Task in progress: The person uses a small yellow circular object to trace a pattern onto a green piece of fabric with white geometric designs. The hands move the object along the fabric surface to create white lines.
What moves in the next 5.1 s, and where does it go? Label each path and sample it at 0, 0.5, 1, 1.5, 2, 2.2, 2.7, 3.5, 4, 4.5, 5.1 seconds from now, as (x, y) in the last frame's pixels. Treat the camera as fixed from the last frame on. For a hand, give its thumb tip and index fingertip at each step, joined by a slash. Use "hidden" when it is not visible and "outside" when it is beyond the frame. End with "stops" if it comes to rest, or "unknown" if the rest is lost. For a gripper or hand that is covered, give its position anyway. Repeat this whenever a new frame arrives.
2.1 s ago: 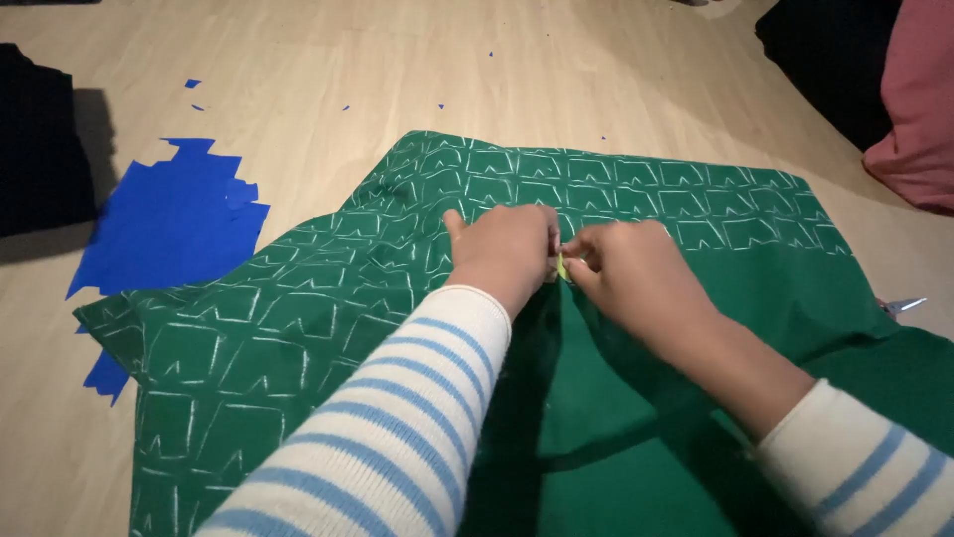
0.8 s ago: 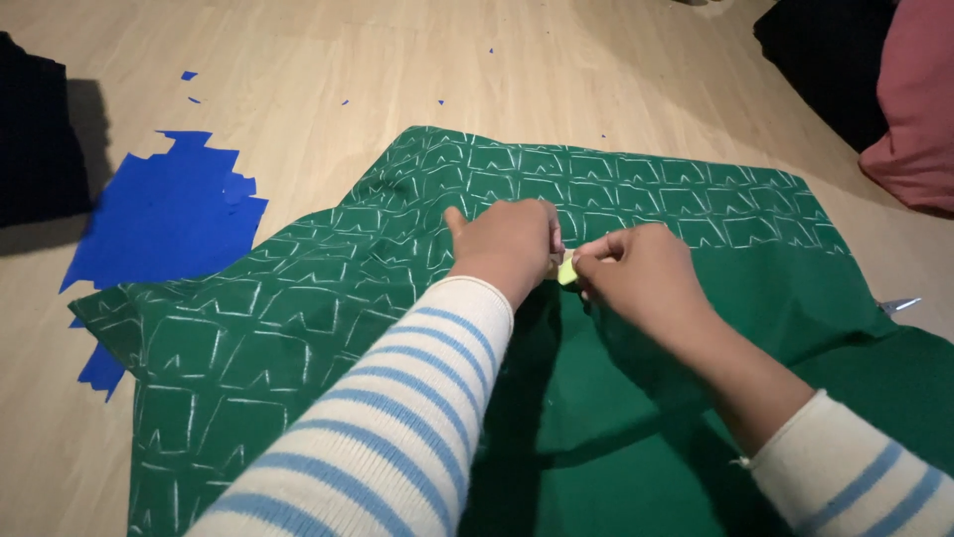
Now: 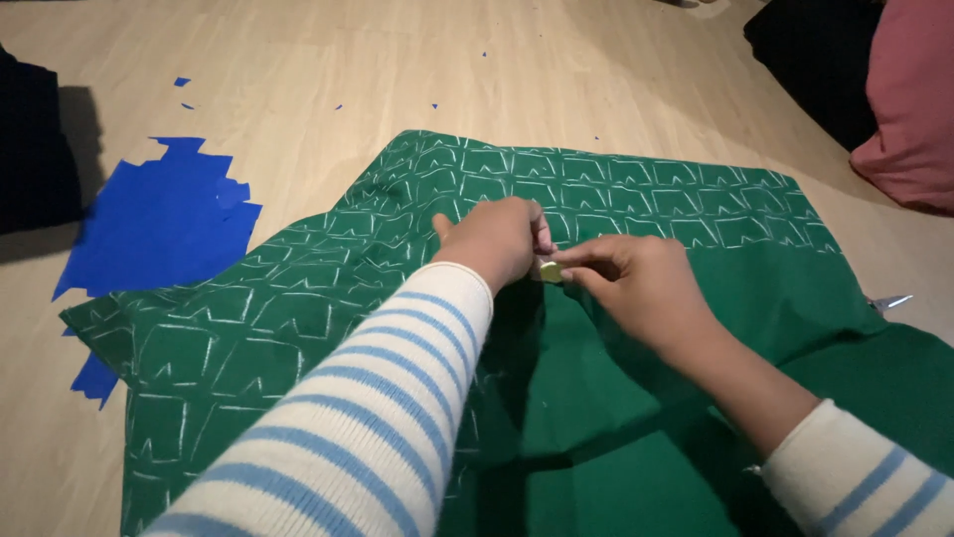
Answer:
yellow tailor's chalk: (552, 273) (540, 278) (570, 264) (648, 253) (660, 252) (670, 257) (684, 250) (683, 249) (651, 256) (644, 265) (640, 258)
small beige cardboard template: (541, 268) (532, 271) (549, 269) (579, 258) (617, 272) (617, 268) (616, 266) stops
left hand: (533, 252)/(548, 256) (532, 255)/(552, 257) (537, 263)/(551, 264) (553, 282)/(560, 276) (685, 342)/(631, 281) (688, 346)/(631, 278) (700, 355)/(635, 284) (684, 352)/(635, 276) (669, 328)/(629, 271) (663, 342)/(631, 273) (665, 353)/(631, 274)
right hand: (569, 274)/(554, 258) (554, 282)/(537, 280) (589, 266)/(578, 252) (661, 254)/(652, 241) (675, 251)/(659, 243) (688, 256)/(670, 247) (701, 249)/(684, 245) (697, 248)/(678, 246) (670, 265)/(656, 257) (655, 271)/(655, 263) (652, 268)/(650, 259)

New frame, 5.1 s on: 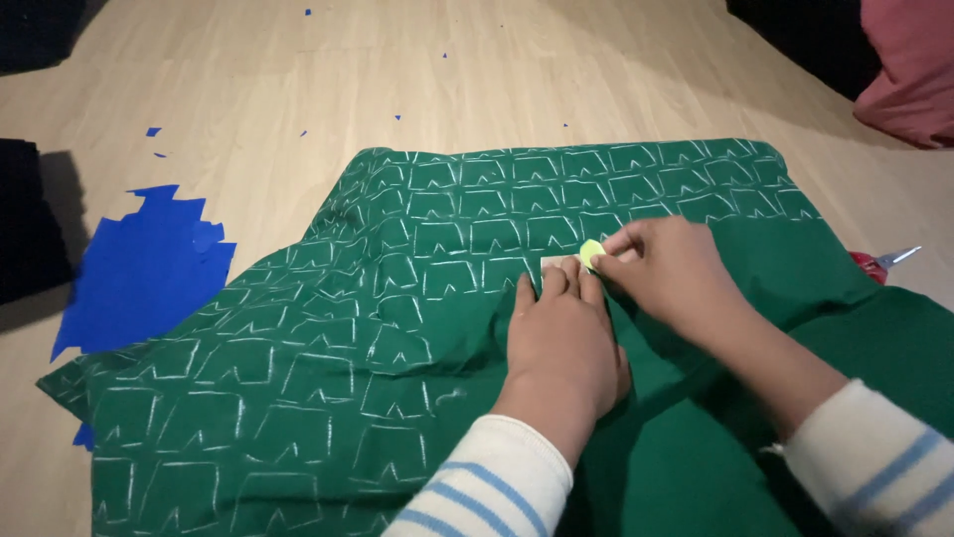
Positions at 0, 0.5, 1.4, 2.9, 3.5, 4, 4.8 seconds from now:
yellow tailor's chalk: (592, 255) (601, 242) (548, 249) (540, 258) (541, 269) (543, 242) (585, 279)
left hand: (620, 352)/(585, 272) (619, 359)/(581, 275) (612, 363)/(578, 275) (618, 374)/(582, 290) (612, 380)/(585, 296) (614, 378)/(584, 285) (553, 270)/(569, 275)
right hand: (603, 264)/(604, 254) (611, 251)/(612, 238) (562, 246)/(554, 242) (551, 241)/(548, 247) (549, 252)/(546, 267) (568, 233)/(555, 229) (609, 280)/(593, 269)

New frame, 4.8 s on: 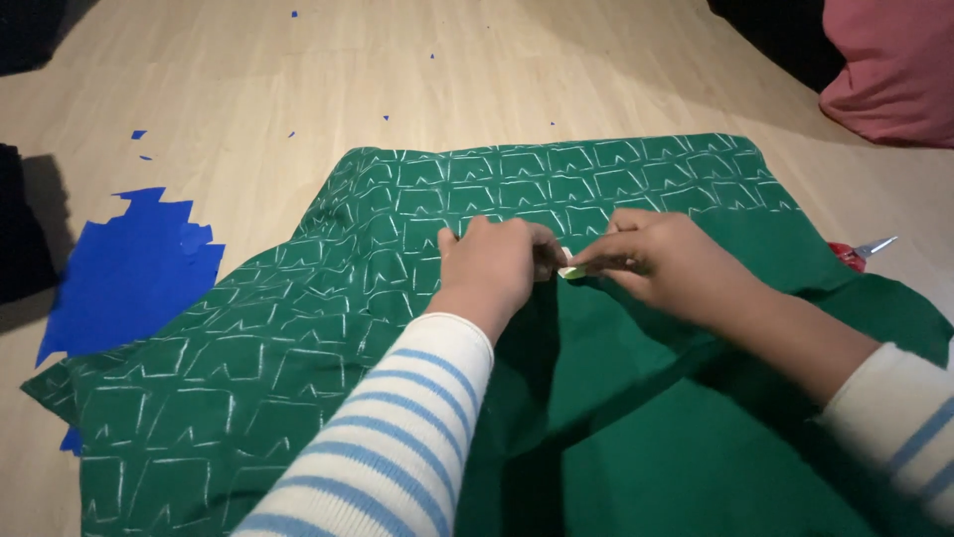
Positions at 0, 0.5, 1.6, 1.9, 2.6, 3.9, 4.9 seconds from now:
small beige cardboard template: (563, 260) (563, 259) (545, 269) (542, 269) (544, 269) (542, 270) (556, 264)
left hand: (541, 265)/(557, 269) (540, 263)/(559, 272) (536, 268)/(546, 261) (531, 266)/(542, 262) (529, 270)/(540, 261) (522, 271)/(539, 259) (534, 270)/(539, 262)
right hand: (596, 273)/(581, 263) (597, 272)/(581, 270) (583, 268)/(575, 238) (577, 273)/(569, 257) (580, 264)/(579, 253) (571, 267)/(560, 259) (598, 279)/(591, 275)

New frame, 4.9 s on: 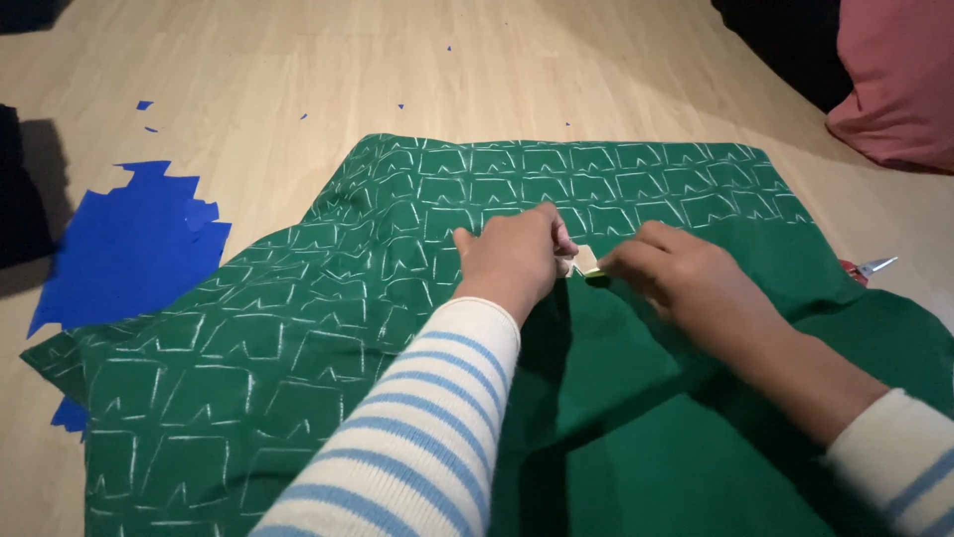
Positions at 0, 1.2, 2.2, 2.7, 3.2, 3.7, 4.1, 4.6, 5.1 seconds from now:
yellow tailor's chalk: (595, 273) (569, 276) (653, 247) (667, 241) (668, 248) (680, 239) (678, 240) (685, 235) (669, 234)
small beige cardboard template: (580, 261) (573, 260) (593, 261) (626, 262) (630, 257) stops
left hand: (557, 266)/(562, 258) (566, 271)/(562, 252) (568, 263)/(579, 263) (677, 338)/(652, 276) (688, 333)/(661, 273) (666, 334)/(659, 267) (661, 336)/(661, 267) stops
right hand: (621, 277)/(615, 273) (592, 276)/(585, 270) (673, 252)/(667, 246) (688, 245)/(684, 236) (686, 252)/(683, 251) (699, 244)/(691, 240) (693, 245)/(690, 242) (699, 238)/(692, 234) (684, 244)/(683, 236)

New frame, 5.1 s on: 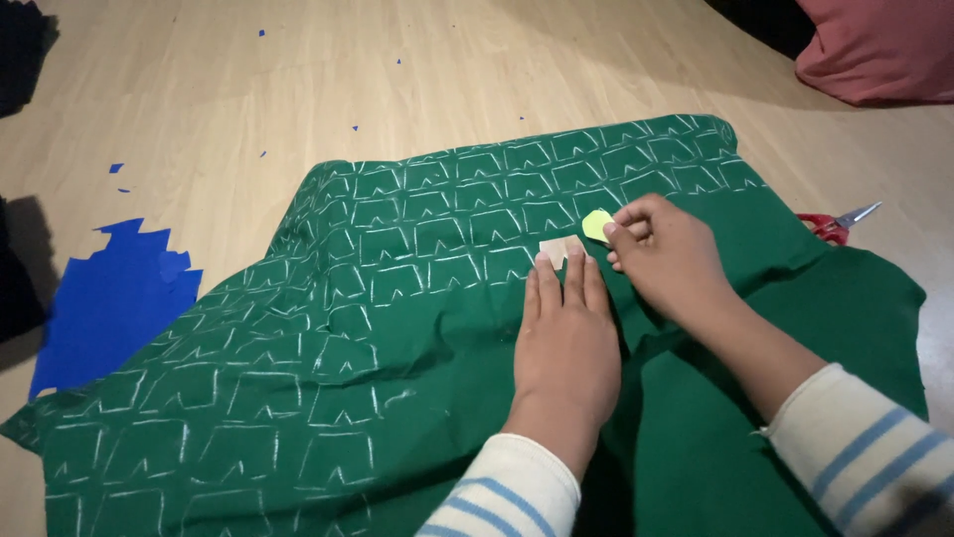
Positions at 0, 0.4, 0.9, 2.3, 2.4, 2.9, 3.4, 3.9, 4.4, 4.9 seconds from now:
left hand: (585, 331)/(590, 263) (583, 327)/(590, 261) (577, 330)/(583, 256) (587, 336)/(588, 269) (590, 340)/(589, 270) (598, 338)/(587, 265) (601, 332)/(588, 265) (627, 340)/(581, 251) stops

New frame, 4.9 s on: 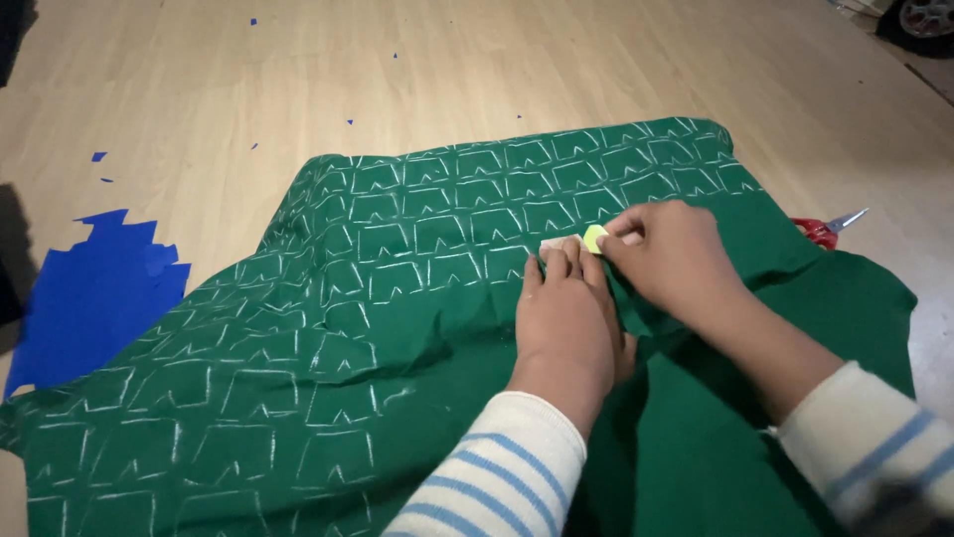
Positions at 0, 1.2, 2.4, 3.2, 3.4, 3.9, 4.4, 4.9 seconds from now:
yellow tailor's chalk: (595, 240) (601, 247) (562, 227) (543, 231) (542, 236) (540, 236) (545, 259) (551, 199)
left hand: (628, 335)/(582, 252) (626, 359)/(585, 255) (609, 350)/(578, 251) (604, 339)/(583, 252) (601, 336)/(585, 258) (593, 343)/(587, 282) (595, 334)/(587, 289) (595, 330)/(580, 259)
right hand: (610, 242)/(606, 235) (608, 252)/(613, 245) (576, 221)/(565, 218) (567, 226)/(550, 220) (556, 221)/(550, 226) (550, 219)/(543, 234) (548, 242)/(547, 258) (570, 202)/(550, 190)

